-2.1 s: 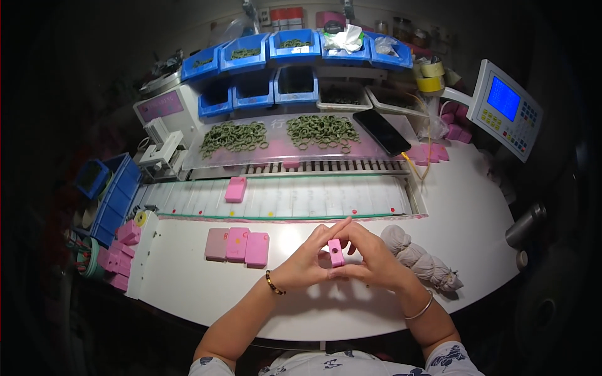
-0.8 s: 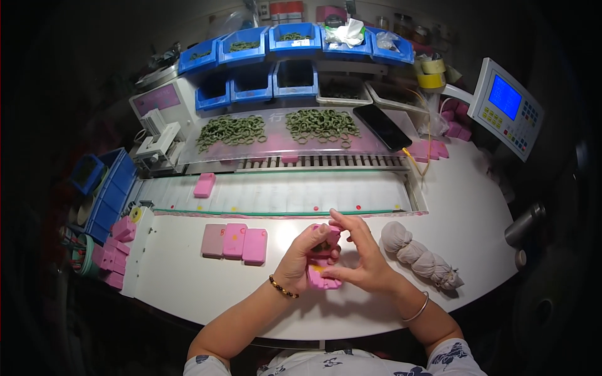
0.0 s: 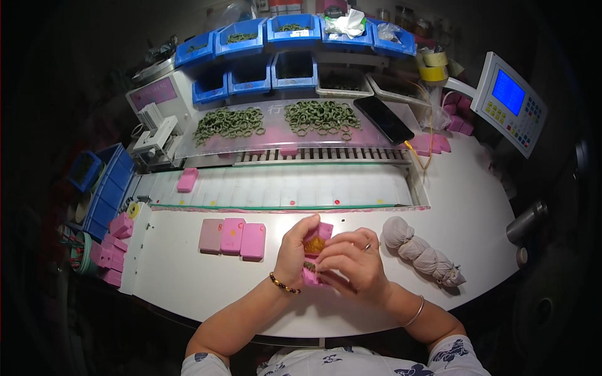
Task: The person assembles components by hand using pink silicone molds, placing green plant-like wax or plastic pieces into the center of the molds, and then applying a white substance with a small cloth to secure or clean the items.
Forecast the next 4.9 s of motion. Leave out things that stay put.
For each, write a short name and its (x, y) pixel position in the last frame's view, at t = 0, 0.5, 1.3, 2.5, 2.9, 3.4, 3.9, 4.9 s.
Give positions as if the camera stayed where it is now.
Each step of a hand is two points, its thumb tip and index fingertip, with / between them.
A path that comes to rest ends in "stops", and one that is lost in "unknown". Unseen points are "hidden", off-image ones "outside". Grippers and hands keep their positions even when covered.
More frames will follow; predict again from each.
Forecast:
pink silicone mold: (317, 254) (325, 283) (328, 279) (332, 272) (333, 273) (331, 262) (323, 271) (330, 281)
tied white cloth pouch: (420, 250) (420, 250) (420, 250) (420, 250) (420, 250) (420, 250) (420, 250) (382, 267)
green plant-like wax piece: (311, 267) (346, 235) (338, 236) (347, 239) (346, 245) (355, 239) hidden hidden
left hand: (313, 216)/(319, 231) (339, 241)/(347, 245) (339, 247)/(339, 246) (341, 250)/(337, 236) (339, 250)/(338, 240) (341, 248)/(341, 233) (328, 232)/(332, 237) (317, 238)/(340, 231)
right hand: (322, 274)/(323, 267) (363, 248)/(363, 246) (355, 249)/(350, 228) (357, 245)/(355, 235) (355, 250)/(356, 237) (367, 235)/(364, 233) (430, 109)/(424, 102) (382, 283)/(361, 262)

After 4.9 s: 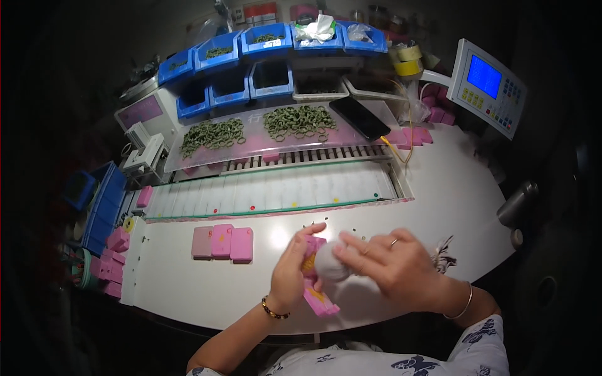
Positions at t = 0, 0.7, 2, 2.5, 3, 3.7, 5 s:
pink silicone mold: (315, 277) (294, 278) (280, 269) (262, 255) (294, 253) (282, 217) (167, 187)
pink silicone mold: (242, 244) (242, 244) (242, 244) (242, 244) (242, 244) hidden (330, 243)
tied white cloth pouch: (362, 258) (339, 281) (346, 252) (393, 241) (398, 232) stops
left hand: (298, 236)/(322, 229) (277, 245)/(298, 235) (267, 265)/(265, 234) (230, 231)/(267, 232) (293, 246)/(301, 239) (290, 238)/(282, 220) (336, 267)/(340, 214)
right hand: (365, 275)/(340, 255) (349, 292)/(318, 267) (349, 274)/(327, 246) (390, 242)/(371, 217) (322, 264)/(319, 235) (333, 230)/(332, 197) (338, 241)/(331, 219)

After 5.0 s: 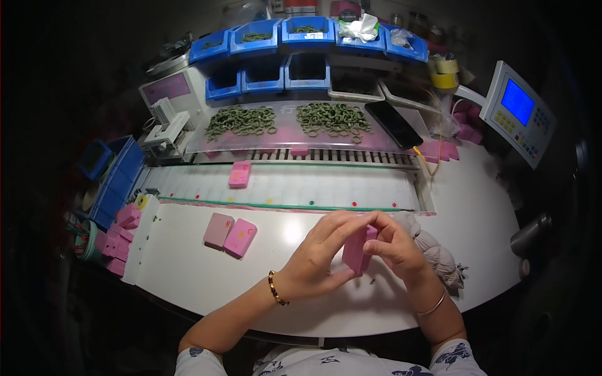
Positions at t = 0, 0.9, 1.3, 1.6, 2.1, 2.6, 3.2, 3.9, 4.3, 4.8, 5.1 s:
pink silicone mold: (358, 248) (356, 220) (327, 238) (331, 246) (345, 246) (344, 268) (336, 262) (334, 274) (334, 276) (326, 270) (361, 141)
green plant-like wax piece: hidden (345, 225) (327, 225) (326, 243) (338, 246) (354, 227) (350, 225) (354, 234) (354, 242) (356, 244) (361, 79)
left hand: (356, 272)/(371, 220) (353, 240)/(345, 206) (315, 203)/(331, 215) (323, 209)/(330, 232) (328, 209)/(336, 218) (354, 238)/(362, 241) (345, 235)/(346, 234) (347, 244)/(347, 248) (351, 249)/(350, 254) (346, 246)/(345, 251) (371, 106)/(372, 117)
right hand: (363, 246)/(358, 222) (372, 223)/(373, 192) (330, 281)/(327, 261) (348, 247)/(348, 228) (352, 255)/(353, 246) (365, 234)/(372, 230) (355, 248)/(362, 244) (362, 240)/(355, 224) (362, 241)/(358, 236) (389, 213)/(384, 207) (404, 205)/(404, 200)

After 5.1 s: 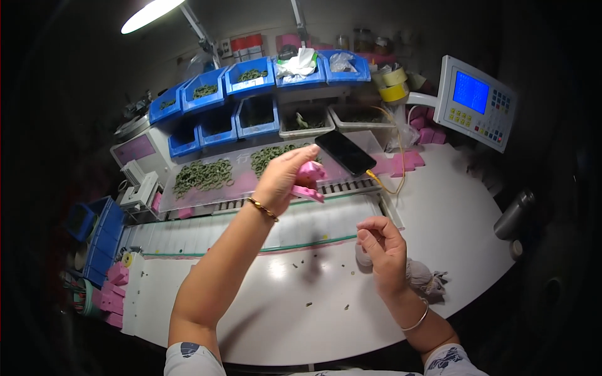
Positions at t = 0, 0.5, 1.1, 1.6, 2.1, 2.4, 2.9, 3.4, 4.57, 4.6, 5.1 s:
pink silicone mold: (309, 181) (315, 282) (247, 315) (259, 316) (247, 327) (180, 334) (129, 346) (123, 341) (255, 325) (254, 321) (217, 231)
tied white cloth pouch: (404, 269) (404, 269) (404, 269) (389, 268) (330, 304) (323, 303) (313, 321) (314, 318) (384, 278) stops
left hand: (313, 146)/(319, 154) (314, 245)/(333, 252) (268, 254)/(312, 262) (276, 260)/(314, 262) (271, 273)/(300, 264) (237, 275)/(264, 260) (252, 313)/(254, 276) (226, 290)/(244, 269) (298, 315)/(303, 297) (301, 318)/(306, 298) (236, 227)/(225, 222)
right hand: (359, 234)/(359, 228) (333, 302)/(325, 284) (324, 331)/(302, 325) (390, 275)/(371, 250) (338, 316)/(306, 306) (336, 316)/(303, 303) (318, 329)/(281, 315) (321, 322)/(286, 314) (318, 293)/(309, 275) (320, 287)/(309, 269) (314, 275)/(312, 240)

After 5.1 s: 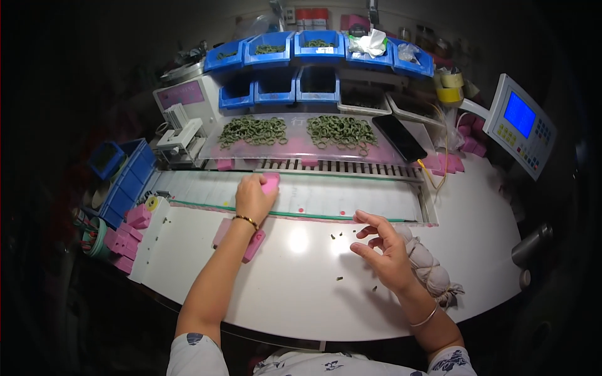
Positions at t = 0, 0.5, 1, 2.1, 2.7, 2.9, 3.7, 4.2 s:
pink silicone mold: (270, 183) (246, 180) stops
pink silicone mold with yellow mark: (255, 243) (256, 244) (363, 247) (332, 240) (341, 260) (328, 242) (332, 263) (370, 160)
green plant-like wax piece: hidden hidden hidden (327, 231) (336, 259) (352, 239) (341, 228) hidden
left hand: (275, 188)/(263, 181) (247, 262)/(265, 228) (362, 272)/(372, 218) (318, 208)/(332, 221) (342, 226)/(337, 244) (317, 207)/(328, 226) (344, 235)/(349, 241) (377, 137)/(379, 150)
right hand: (353, 249)/(358, 213) (348, 261)/(347, 229) (362, 253)/(363, 225) (328, 286)/(330, 266) (345, 264)/(352, 253) (354, 259)/(361, 257) (369, 247)/(368, 238) (400, 274)/(402, 263)

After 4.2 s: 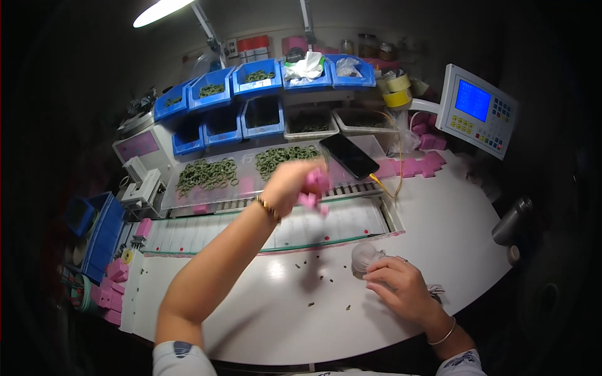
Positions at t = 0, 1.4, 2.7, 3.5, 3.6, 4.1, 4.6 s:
pink silicone mold with yellow mark: (313, 189) (281, 317) (278, 294) (183, 228) (160, 231) stops
dusty pale pink silicone mold: (200, 278) (200, 278) (200, 278) (200, 278) (200, 278) (283, 283) (294, 281)
tied white cloth pouch: (388, 274) (339, 311) (383, 277) stops
left hand: (321, 163)/(326, 174) (292, 273)/(302, 256) (294, 303)/(294, 275) (197, 232)/(178, 223) (207, 250)/(185, 238) (302, 302)/(288, 254) (318, 304)/(299, 248)
right hand: (370, 289)/(369, 279) (343, 317)/(308, 306) (322, 279)/(317, 252) (320, 280)/(315, 262) (320, 281)/(315, 262) (291, 304)/(289, 265) (305, 294)/(298, 267)

